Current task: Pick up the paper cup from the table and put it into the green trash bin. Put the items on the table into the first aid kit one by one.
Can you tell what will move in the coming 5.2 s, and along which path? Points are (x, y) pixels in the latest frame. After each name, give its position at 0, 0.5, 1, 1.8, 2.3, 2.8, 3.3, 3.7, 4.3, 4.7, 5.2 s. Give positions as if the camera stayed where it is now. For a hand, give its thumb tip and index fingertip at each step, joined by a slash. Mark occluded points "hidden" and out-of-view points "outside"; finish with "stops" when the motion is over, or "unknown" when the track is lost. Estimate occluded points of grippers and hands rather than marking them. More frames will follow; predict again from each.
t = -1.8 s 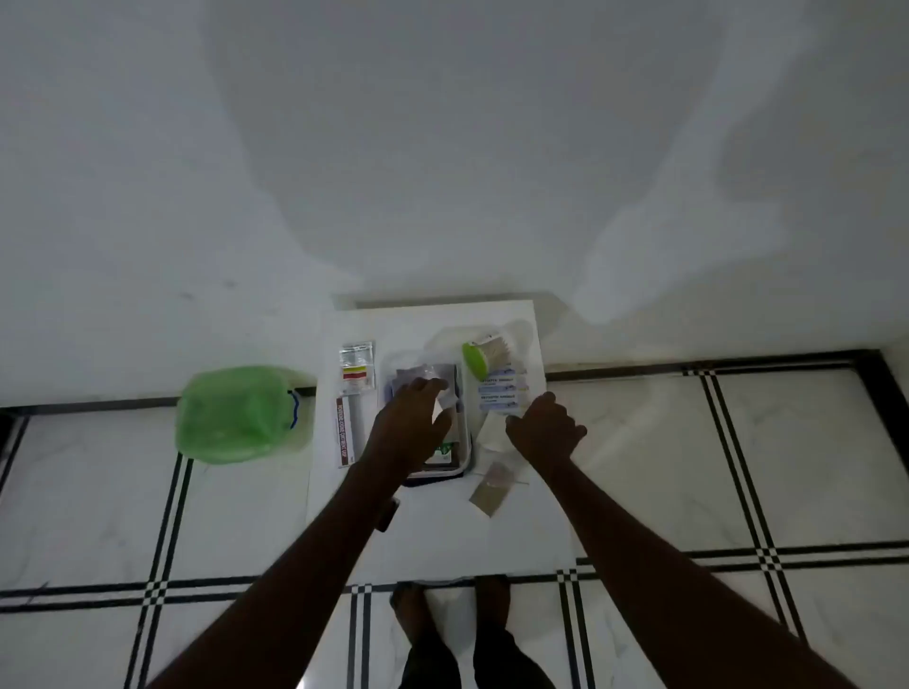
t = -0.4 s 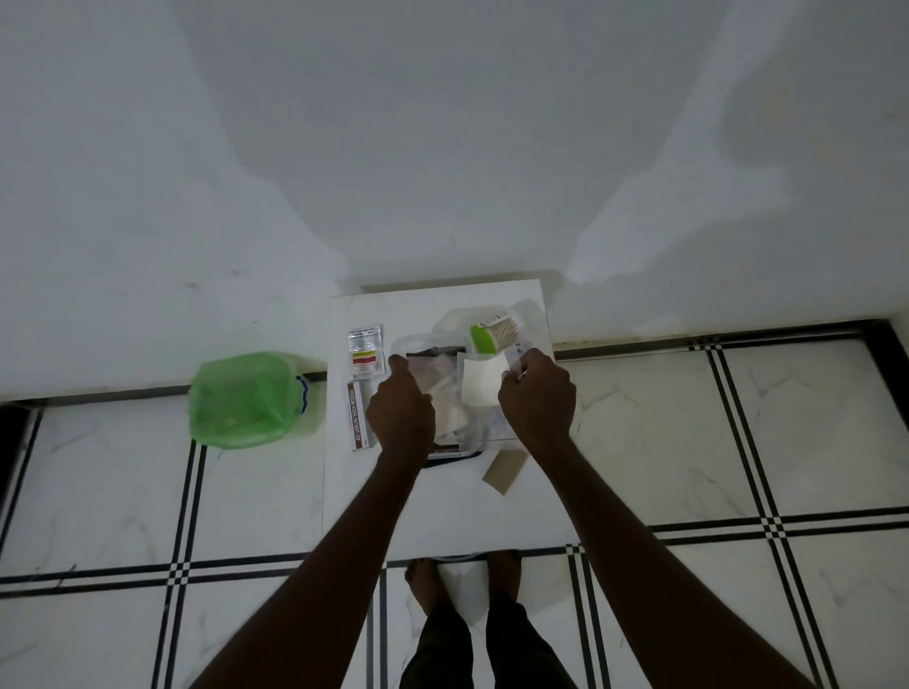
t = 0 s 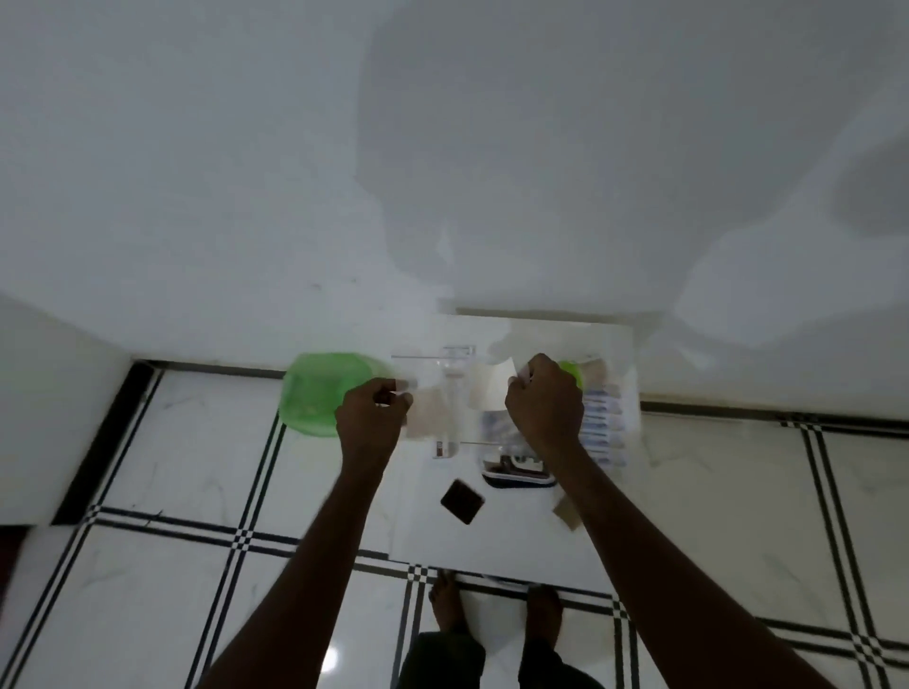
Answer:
clear packet with beige pad: (426, 412) (267, 391) (303, 401) hidden hidden hidden hidden hidden hidden hidden hidden
clear packet with white pad: (491, 386) (306, 372) (321, 394) hidden hidden hidden hidden hidden hidden hidden hidden
tan bandage roll: (568, 511) (568, 511) (568, 511) (568, 511) (568, 511) (568, 511) (583, 482) (511, 423) stops
small dark blister pack: (462, 500) (462, 500) (462, 500) (462, 500) (462, 500) (462, 500) (462, 500) (462, 500) (471, 504) (468, 428) hidden
left hand: (407, 396)/(401, 388) (249, 398)/(254, 394) (284, 401)/(284, 399) (297, 378)/(303, 374) (397, 327)/(413, 324) (535, 395)/(554, 399) (513, 421)/(526, 422) (465, 458)/(476, 461) (468, 505)/(466, 489) (458, 426)/(463, 418) (499, 369)/(504, 365)
right hand: (518, 381)/(522, 384) (327, 366)/(334, 363) (330, 388)/(336, 380) (304, 359)/(306, 371) (419, 313)/(414, 322) (581, 436)/(581, 427) (560, 494)/(595, 463) (489, 426)/(530, 408) (515, 446)/(524, 422) (525, 445)/(527, 425) (507, 457)/(515, 422)

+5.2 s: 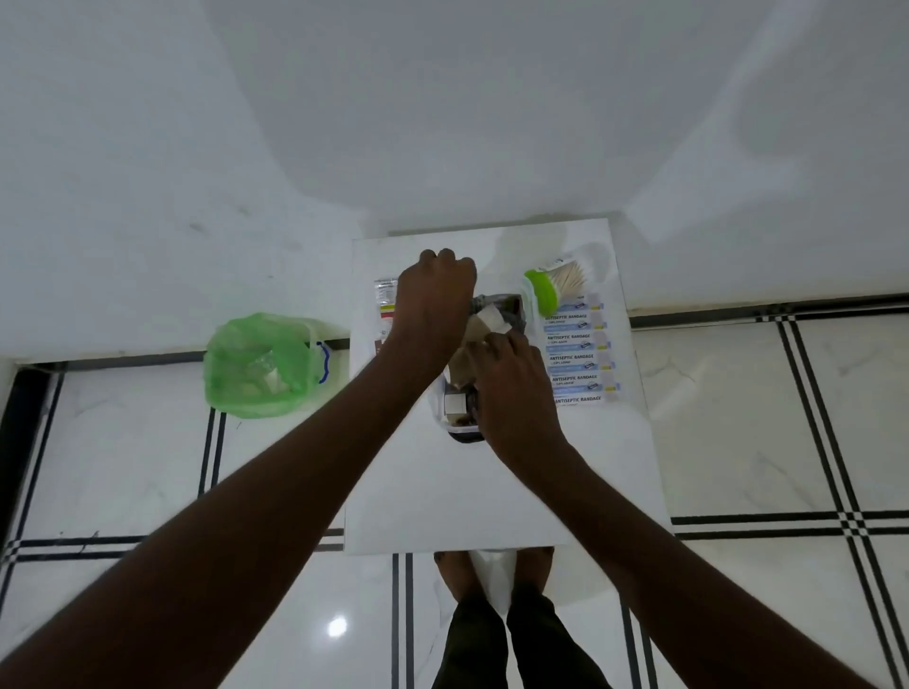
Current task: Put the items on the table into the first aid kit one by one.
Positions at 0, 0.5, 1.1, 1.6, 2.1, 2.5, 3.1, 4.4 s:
cotton swab jar with green lid: (555, 286) (555, 286) (555, 286) (550, 289) (550, 264) (508, 321) (468, 320) (487, 327)
slim white and red ointment box: (381, 345) (381, 345) (381, 345) (381, 345) (377, 359) (375, 369) (375, 367) (519, 338)
left hand: (442, 290)/(448, 285) (463, 291)/(470, 283) (447, 285)/(460, 310) (456, 287)/(460, 285) (418, 303)/(431, 300) (384, 382)/(376, 359) (397, 386)/(380, 359) (474, 340)/(474, 306)
right hand: (470, 403)/(474, 357) (479, 393)/(466, 347) (488, 383)/(463, 348) (571, 289)/(555, 254) (552, 294)/(548, 245) (495, 358)/(491, 297) (459, 350)/(449, 295) (506, 316)/(520, 279)

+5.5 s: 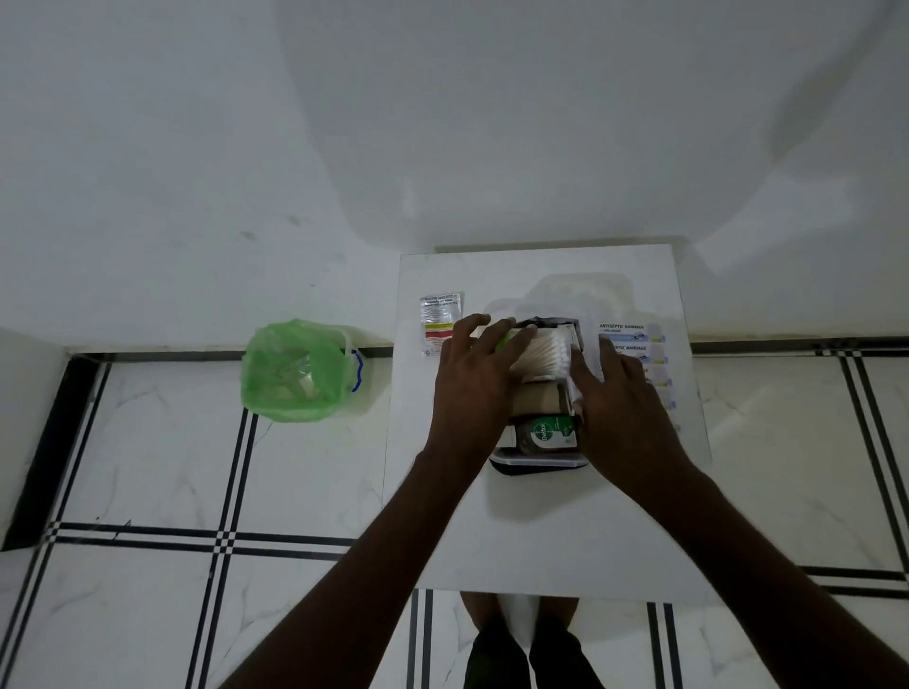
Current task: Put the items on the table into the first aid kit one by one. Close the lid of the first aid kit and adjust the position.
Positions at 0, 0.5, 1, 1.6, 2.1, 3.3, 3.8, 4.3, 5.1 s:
silver pill strip with red and yellow stripes: (440, 321) (439, 324) (446, 322) (539, 367) (554, 420) hidden hidden hidden hidden
sheet of antiseptic bandages: (641, 369) (641, 369) (641, 369) (618, 377) (632, 379) (541, 388) (540, 378) (540, 378) hidden
clear plastic first aid box: (541, 386) (541, 386) (541, 386) (541, 386) (541, 386) (541, 386) (537, 387) (531, 366) (539, 379)
dark lid with green first aid label: (538, 403) (538, 403) (538, 403) (538, 403) (538, 403) (538, 403) (538, 403) (580, 396) (546, 371)
left hand: (517, 369)/(522, 332) (424, 338)/(412, 310) (448, 338)/(422, 310) (514, 360)/(520, 349) (531, 384)/(532, 374) (525, 342)/(493, 294) (493, 376)/(484, 355) (477, 361)/(485, 352) (487, 354)/(480, 350)
right hand: (575, 429)/(575, 349) (499, 338)/(513, 285) (462, 339)/(476, 295) (630, 339)/(646, 330) (627, 390)/(671, 378) (554, 391)/(596, 345) (622, 393)/(616, 384) (610, 389)/(613, 392) (552, 372)/(564, 347)

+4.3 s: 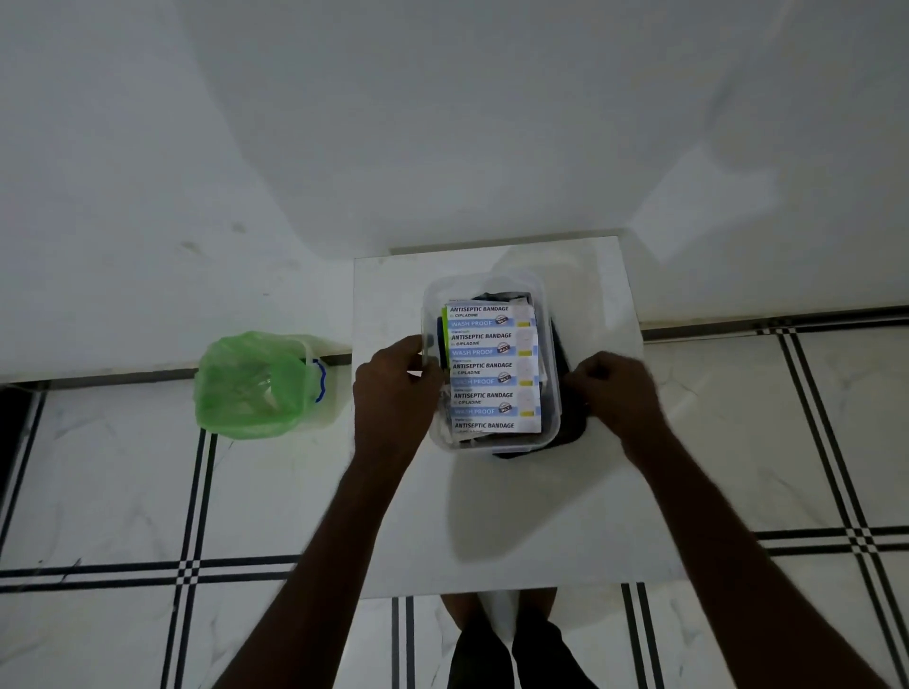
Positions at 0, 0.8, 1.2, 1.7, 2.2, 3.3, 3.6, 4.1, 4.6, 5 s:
dark lid with green first aid label: (540, 389) (503, 367) (492, 363) (491, 363) (488, 359) (495, 368) (495, 370) stops
left hand: (435, 362)/(443, 353) (446, 355)/(438, 351) (453, 353)/(444, 343) (448, 368)/(437, 355) (453, 359)/(437, 334) (446, 382)/(439, 346) (451, 382)/(446, 335) (448, 297)/(445, 314) (444, 337)/(438, 334) (457, 435)/(450, 431)
right hand: (568, 380)/(571, 383) (510, 368)/(519, 342) (536, 368)/(554, 332) (545, 358)/(556, 340) (541, 359)/(552, 344) (531, 304)/(541, 307) (526, 301)/(533, 313) (524, 300)/(531, 313) (530, 325)/(546, 332) (540, 428)/(552, 428)

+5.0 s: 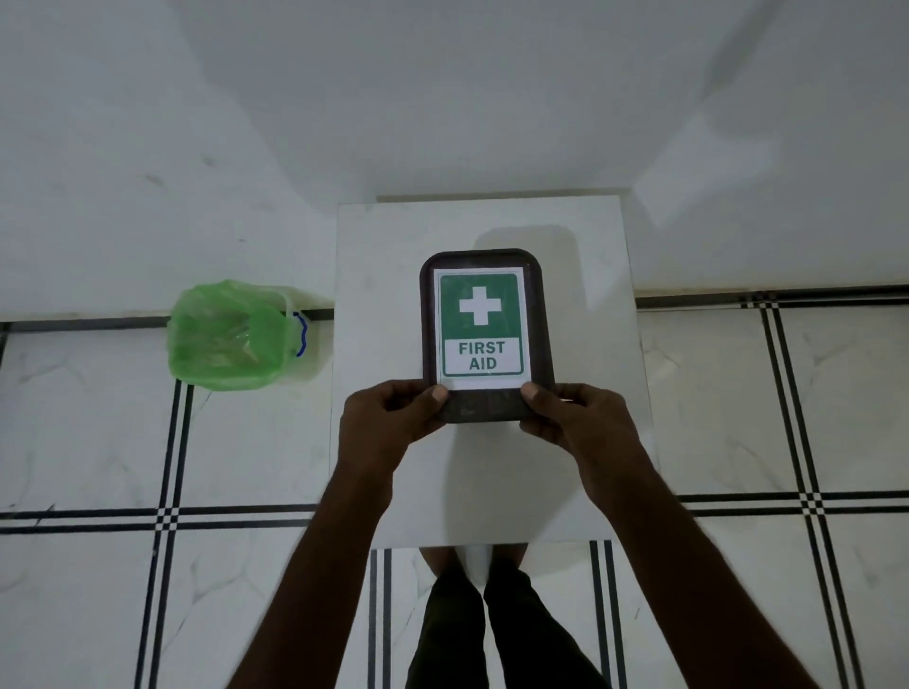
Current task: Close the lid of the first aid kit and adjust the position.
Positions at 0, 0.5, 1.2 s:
clear plastic first aid box: (484, 340) (485, 337) (499, 286)
dark lid with green first aid label: (484, 335) (485, 332) (499, 281)
left hand: (440, 394)/(433, 390) (447, 365)/(433, 358) (451, 275)/(459, 281)
right hand: (525, 390)/(537, 391) (528, 357)/(546, 354) (538, 271)/(534, 275)

